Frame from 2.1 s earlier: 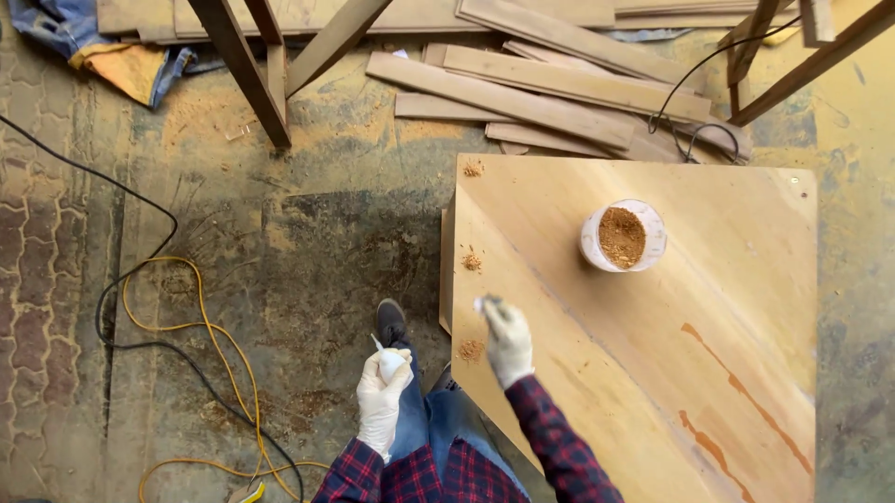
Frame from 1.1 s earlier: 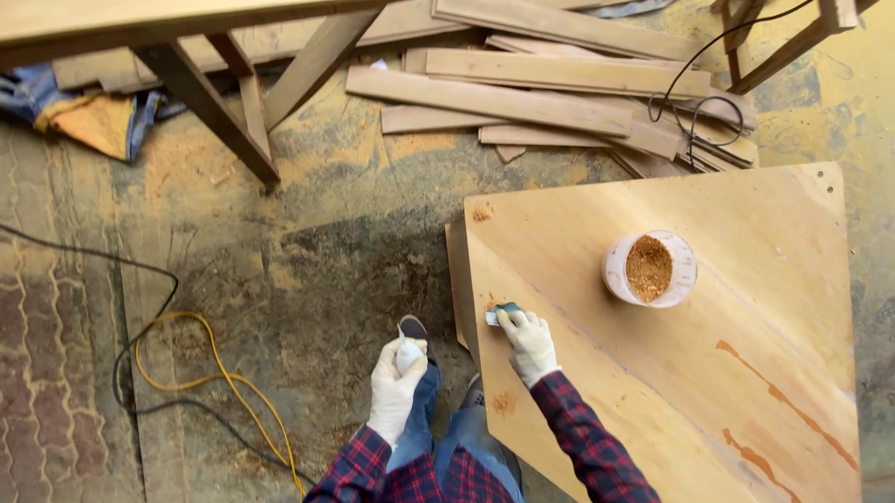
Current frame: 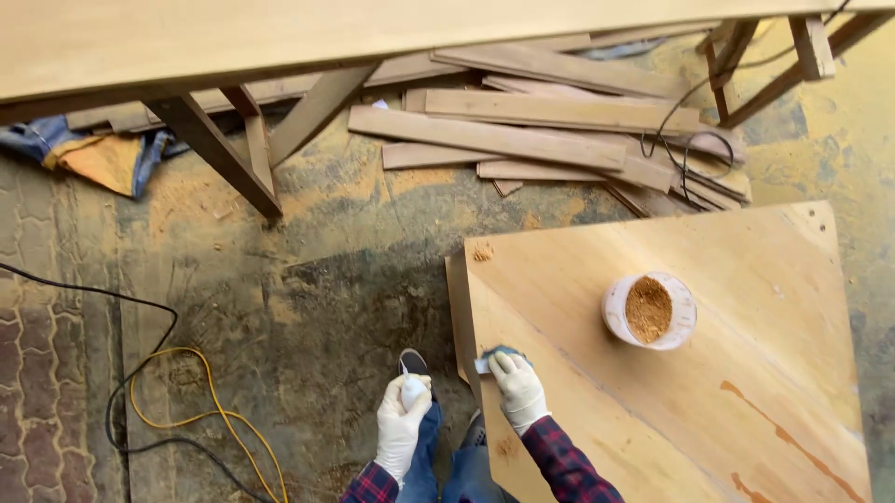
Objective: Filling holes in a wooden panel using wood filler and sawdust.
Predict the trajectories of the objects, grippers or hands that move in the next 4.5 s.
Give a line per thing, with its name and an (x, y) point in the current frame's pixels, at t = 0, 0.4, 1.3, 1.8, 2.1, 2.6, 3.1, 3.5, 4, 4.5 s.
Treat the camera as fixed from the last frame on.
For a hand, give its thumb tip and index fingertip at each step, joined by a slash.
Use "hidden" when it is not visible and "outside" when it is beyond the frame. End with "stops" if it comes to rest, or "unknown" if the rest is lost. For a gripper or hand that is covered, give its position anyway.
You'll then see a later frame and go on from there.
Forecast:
small white glue bottle: (413, 393) (399, 379) (394, 377) (398, 375) (399, 370) (388, 373) (393, 374) stops
small blue-grey scraper: (494, 359) (493, 255) (481, 255) (490, 271) (499, 257) (483, 265) (481, 264) (495, 255) (494, 271) (496, 260)
left hand: (425, 392)/(420, 378) (414, 383)/(407, 369) (410, 381)/(404, 367) (411, 377)/(407, 363) (413, 378)/(407, 362) (404, 377)/(398, 363) (407, 376)/(401, 362) stops
right hand: (501, 370)/(489, 349) (504, 272)/(496, 259) (483, 269)/(482, 257) (498, 289)/(488, 272) (512, 276)/(501, 259) (482, 281)/(472, 271) (490, 272)/(477, 265) (489, 262)/(493, 258) (492, 288)/(488, 271) (491, 278)/(486, 264)

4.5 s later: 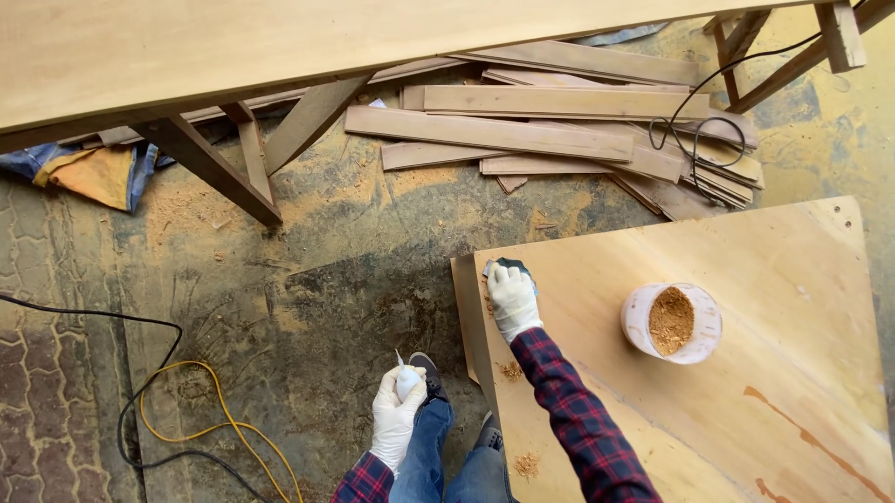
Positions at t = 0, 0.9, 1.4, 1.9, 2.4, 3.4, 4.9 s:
small blue-grey scraper: (503, 265) (501, 266) (530, 248) (533, 286) (498, 304) (542, 257) (504, 257)
right hand: (499, 284)/(493, 270) (503, 287)/(487, 272) (535, 259)/(527, 245) (533, 305)/(517, 291) (498, 316)/(485, 301) (539, 268)/(534, 255) (509, 267)/(497, 255)

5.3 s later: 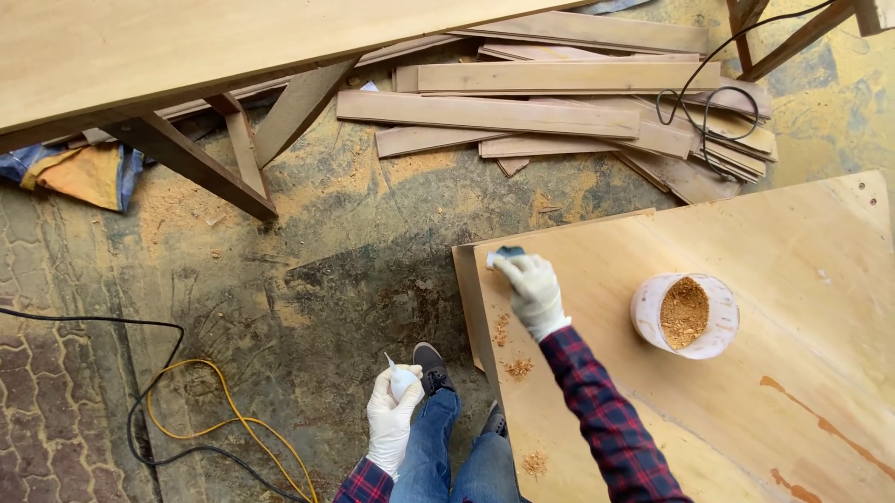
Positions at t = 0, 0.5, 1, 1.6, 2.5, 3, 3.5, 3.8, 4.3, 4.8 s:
small white glue bottle: (401, 381) (402, 379) (400, 381) (408, 385) (409, 396) (432, 468) (444, 499) (444, 481) (446, 474) (442, 474)
small blue-grey scraper: (503, 254) (510, 260) (511, 229) (497, 262) (480, 271) (477, 312) (485, 340) (499, 349) (535, 322) (492, 384)
left hand: (418, 383)/(412, 370) (420, 383)/(413, 369) (417, 385)/(411, 371) (423, 384)/(418, 370) (423, 401)/(416, 383) (448, 467)/(434, 451) (462, 497)/(450, 483) (465, 482)/(455, 467) (464, 471)/(453, 456) (458, 471)/(446, 457)
right hand: (506, 277)/(486, 266) (509, 279)/(499, 259) (512, 247)/(501, 233) (498, 281)/(486, 267) (493, 285)/(477, 273) (492, 325)/(470, 326) (492, 347)/(478, 342) (503, 363)/(486, 354) (530, 340)/(519, 327) (512, 392)/(484, 391)

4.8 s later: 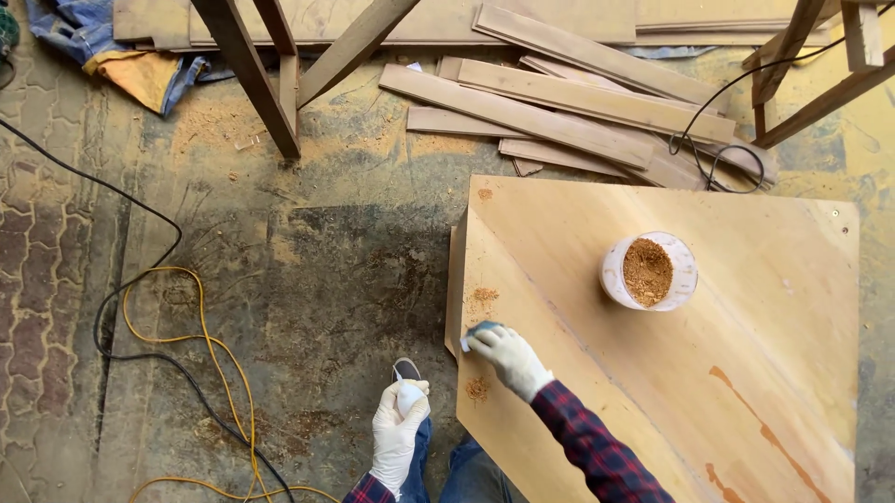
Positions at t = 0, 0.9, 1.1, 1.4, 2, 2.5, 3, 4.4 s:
small white glue bottle: (410, 400) (409, 415) (405, 421) (405, 422) (405, 389) (399, 369) (493, 448) (586, 479)
small blue-grey scraper: (478, 331) (465, 329) (466, 335) (459, 336) (532, 288) (588, 339) (647, 392) (664, 418)
white plastic tub of sawdust: (649, 272) (649, 272) (649, 272) (649, 272) (649, 272) (678, 261) (726, 379) (768, 413)
left hand: (425, 402)/(418, 387) (425, 415)/(412, 399) (424, 422)/(410, 407) (423, 421)/(413, 406) (421, 394)/(413, 375) (415, 376)/(413, 359) (504, 460)/(504, 432) (577, 485)/(574, 476)
right hand: (494, 344)/(469, 335) (472, 341)/(459, 328) (469, 362)/(454, 340) (463, 360)/(449, 344) (521, 308)/(518, 286) (577, 273)/(578, 276) (656, 406)/(655, 397) (760, 473)/(774, 462)

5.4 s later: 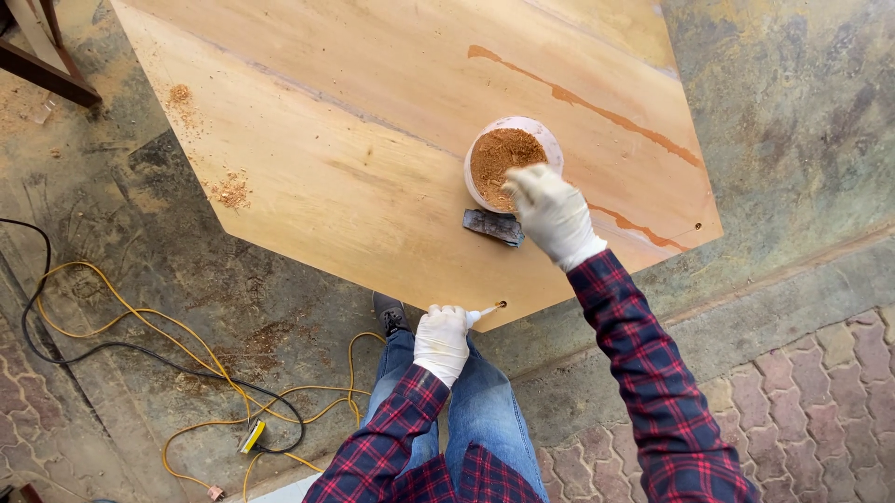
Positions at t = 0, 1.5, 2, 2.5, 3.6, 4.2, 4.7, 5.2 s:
small white glue bottle: (473, 317) (447, 320) (446, 320) (441, 317) (433, 315) (429, 317) (453, 322) (460, 320)
left hand: (465, 323)/(459, 321) (465, 328)/(453, 306) (463, 329)/(452, 308) (457, 325)/(447, 305) (449, 322)/(438, 301) (446, 324)/(434, 302) (464, 331)/(452, 310) (471, 331)/(460, 309)
right hand: (503, 199)/(509, 189) (506, 304)/(504, 295) (502, 307)/(498, 293) (545, 225)/(544, 214) (508, 157)/(502, 147) (500, 167)/(496, 165) (509, 305)/(509, 299) (511, 314)/(511, 303)

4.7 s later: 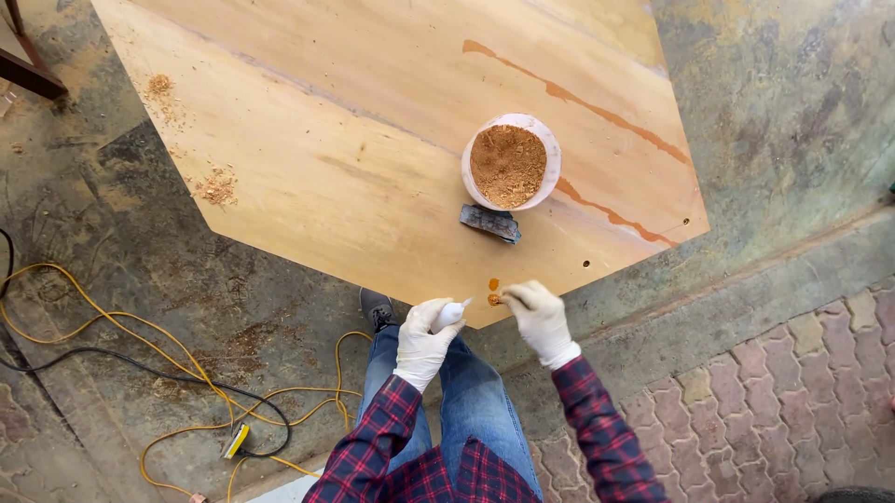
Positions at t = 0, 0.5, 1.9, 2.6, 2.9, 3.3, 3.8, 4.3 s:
small white glue bottle: (449, 314) (457, 312) (553, 267) (555, 269) (556, 270) (559, 275) (552, 283) (552, 278)
left hand: (461, 323)/(448, 302) (467, 323)/(456, 301) (542, 276)/(544, 267) (538, 274)/(541, 267) (540, 272)/(540, 266) (547, 275)/(541, 273) stops
right hand: (506, 295)/(506, 289) (507, 305)/(507, 294) (515, 180)/(507, 173) (482, 185)/(483, 146) (485, 180)/(486, 175) (555, 168)/(547, 162) (643, 283)/(640, 276) (616, 294)/(616, 287)

